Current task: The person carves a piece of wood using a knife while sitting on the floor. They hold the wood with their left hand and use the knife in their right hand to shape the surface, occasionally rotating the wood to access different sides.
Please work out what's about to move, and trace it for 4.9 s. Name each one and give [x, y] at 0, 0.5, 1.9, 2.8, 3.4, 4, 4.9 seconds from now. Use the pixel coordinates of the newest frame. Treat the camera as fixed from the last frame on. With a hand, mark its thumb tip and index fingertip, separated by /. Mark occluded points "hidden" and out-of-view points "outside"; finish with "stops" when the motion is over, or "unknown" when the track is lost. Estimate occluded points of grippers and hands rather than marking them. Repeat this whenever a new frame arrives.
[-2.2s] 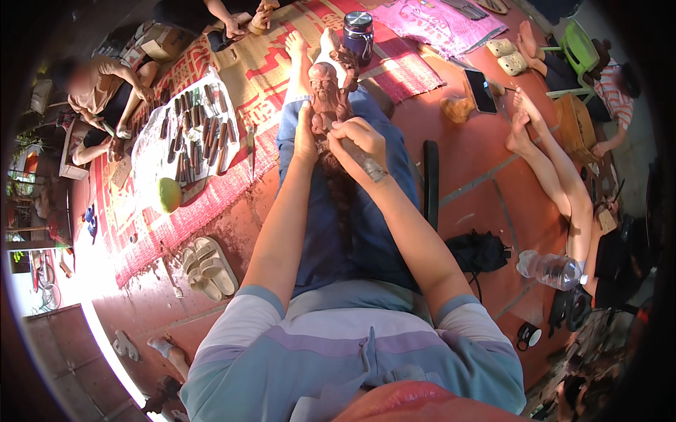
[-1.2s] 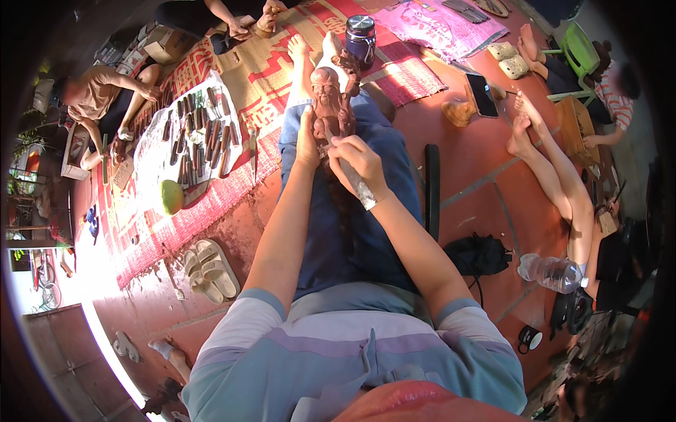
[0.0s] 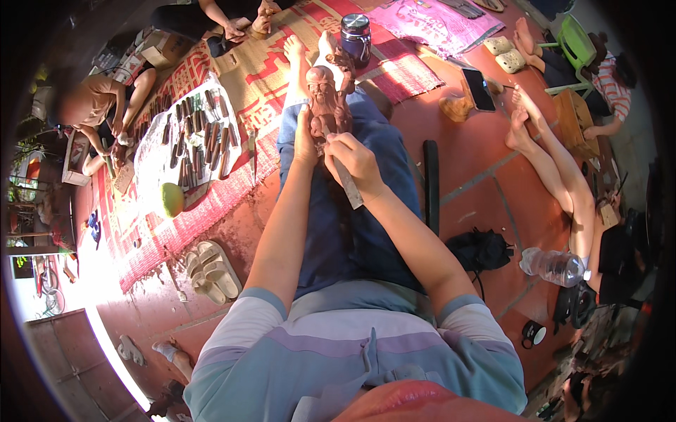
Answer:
flat steel carving knife: [345, 179] [341, 181] [377, 145] [372, 151] [375, 152] [370, 158] [376, 156]
left hand: [303, 106]/[320, 107] [302, 108]/[319, 107] [296, 111]/[312, 115] [297, 108]/[308, 125] [296, 112]/[315, 112] [297, 109]/[317, 106] [299, 109]/[314, 116]
right hand: [329, 147]/[333, 149] [327, 149]/[330, 152] [339, 132]/[339, 132] [333, 136]/[337, 133] [339, 134]/[340, 132] [336, 139]/[338, 137] [344, 134]/[344, 137]

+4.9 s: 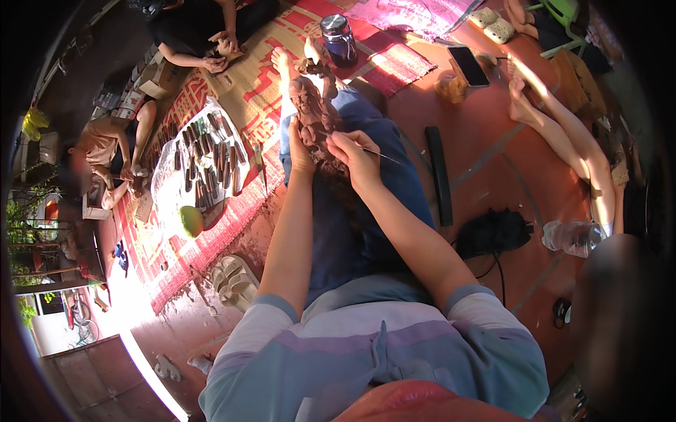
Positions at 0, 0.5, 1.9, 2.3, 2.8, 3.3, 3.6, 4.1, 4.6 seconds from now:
carved wooden statue: [319, 135] [330, 135] [334, 145] [339, 141] [343, 138] [354, 141] [354, 142] [354, 142] [346, 140]
flat steel carving knife: [372, 152] [416, 159] [436, 172] [435, 169] [346, 94] [312, 79] [313, 86] [316, 83] [309, 76]
left hand: [293, 119]/[309, 122] [297, 117]/[315, 109] [289, 135]/[316, 123] [303, 124]/[327, 116] [305, 122]/[332, 113] [314, 122]/[337, 114] [314, 122]/[340, 114] [314, 123]/[341, 115] [310, 123]/[335, 115]
right hand: [337, 135]/[338, 138] [401, 146]/[399, 147] [422, 155]/[419, 159] [408, 158]/[411, 148] [316, 114]/[319, 108] [311, 114]/[320, 107] [314, 122]/[316, 115] [314, 119]/[320, 112] [305, 113]/[314, 106]

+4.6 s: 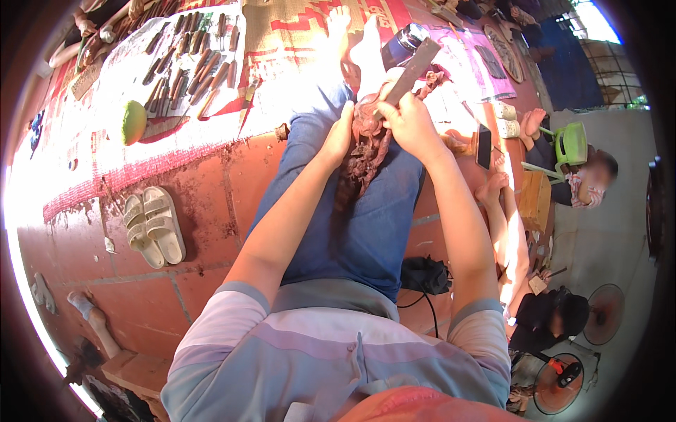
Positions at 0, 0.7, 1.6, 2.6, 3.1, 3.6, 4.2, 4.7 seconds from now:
flat steel carving knife: [409, 76] [422, 82] [393, 65] [371, 58] [362, 54] [369, 58] [366, 53] [376, 61]
right hand: [378, 102]/[384, 99] [386, 104]/[387, 100] [372, 98]/[384, 99] [364, 98]/[376, 95] [362, 95]/[372, 87] [364, 100]/[374, 92] [363, 97]/[372, 91] [368, 101]/[377, 93]

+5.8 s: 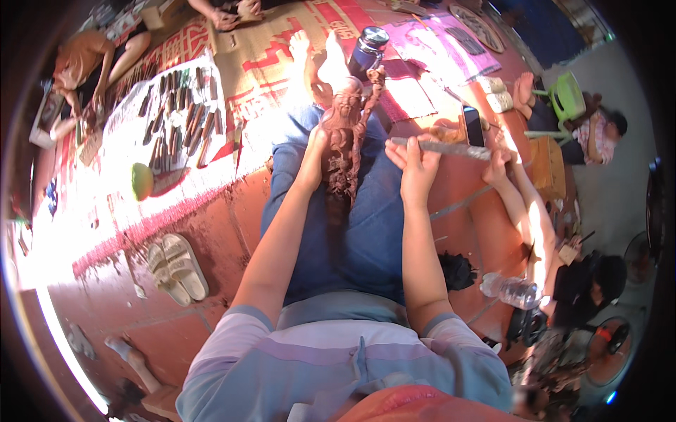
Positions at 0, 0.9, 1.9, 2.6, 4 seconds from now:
carved wooden statue: [341, 150] [321, 137] [328, 148] [314, 152] [335, 184]
flat steel carving knife: [439, 148] [417, 167] [422, 176] [357, 152] hidden
left hand: [319, 129]/[330, 121] [312, 111]/[319, 114] [303, 122]/[322, 120] [332, 188]/[304, 149] [354, 221]/[313, 157]
right hand: [411, 140]/[415, 138] [394, 160]/[395, 157] [408, 160]/[403, 147] [334, 143]/[324, 146] [388, 112]/[368, 120]

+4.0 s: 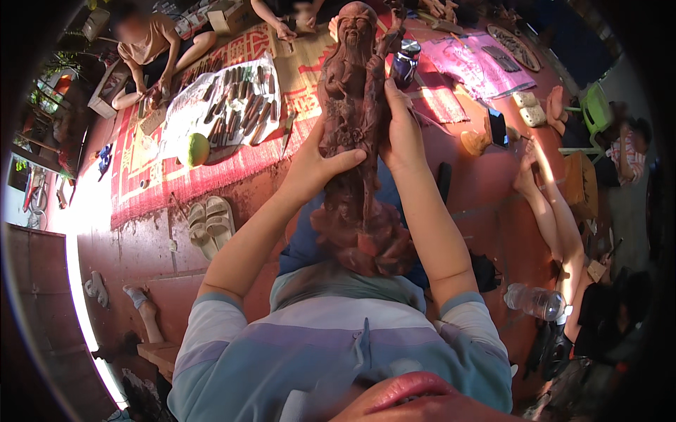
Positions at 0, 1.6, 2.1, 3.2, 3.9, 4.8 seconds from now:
carved wooden statue: [353, 132] [345, 180] [338, 171] [358, 170] [362, 169] [364, 169]
flat steel carving knife: hidden [392, 189] [381, 195] [404, 187] [404, 188] [408, 174]
left hand: [363, 155]/[340, 116] [322, 192]/[329, 189] [316, 197]/[325, 194] [353, 186]/[346, 165] [360, 198]/[341, 167] [364, 199]/[343, 165]
right hand: [391, 79]/[381, 89] [366, 177]/[372, 171] [350, 185]/[358, 176] [384, 171]/[392, 171] [383, 170]/[390, 166] [383, 162]/[388, 159]

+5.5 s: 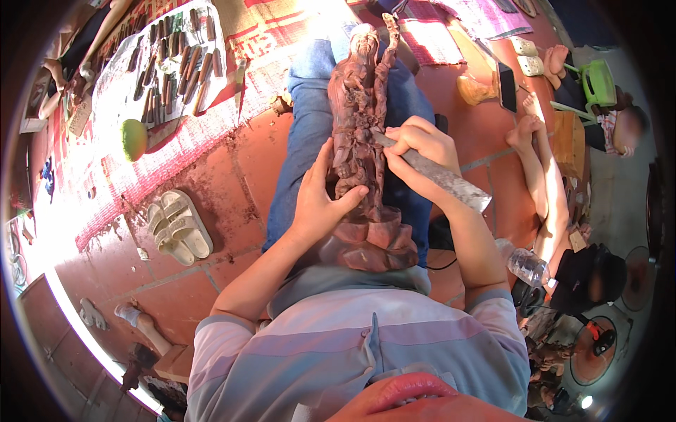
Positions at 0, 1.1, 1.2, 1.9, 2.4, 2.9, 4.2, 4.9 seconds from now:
flat steel carving knife: [433, 171] [441, 163] [437, 162] [443, 178] [432, 185] [424, 179] [436, 186] [423, 179]
right hand: [394, 148]/[401, 145] [396, 148]/[406, 147] [394, 147]/[405, 146] [399, 147]/[410, 149] [396, 150]/[408, 156] [391, 149]/[400, 151] [394, 159]/[406, 164] [390, 151]/[400, 156]

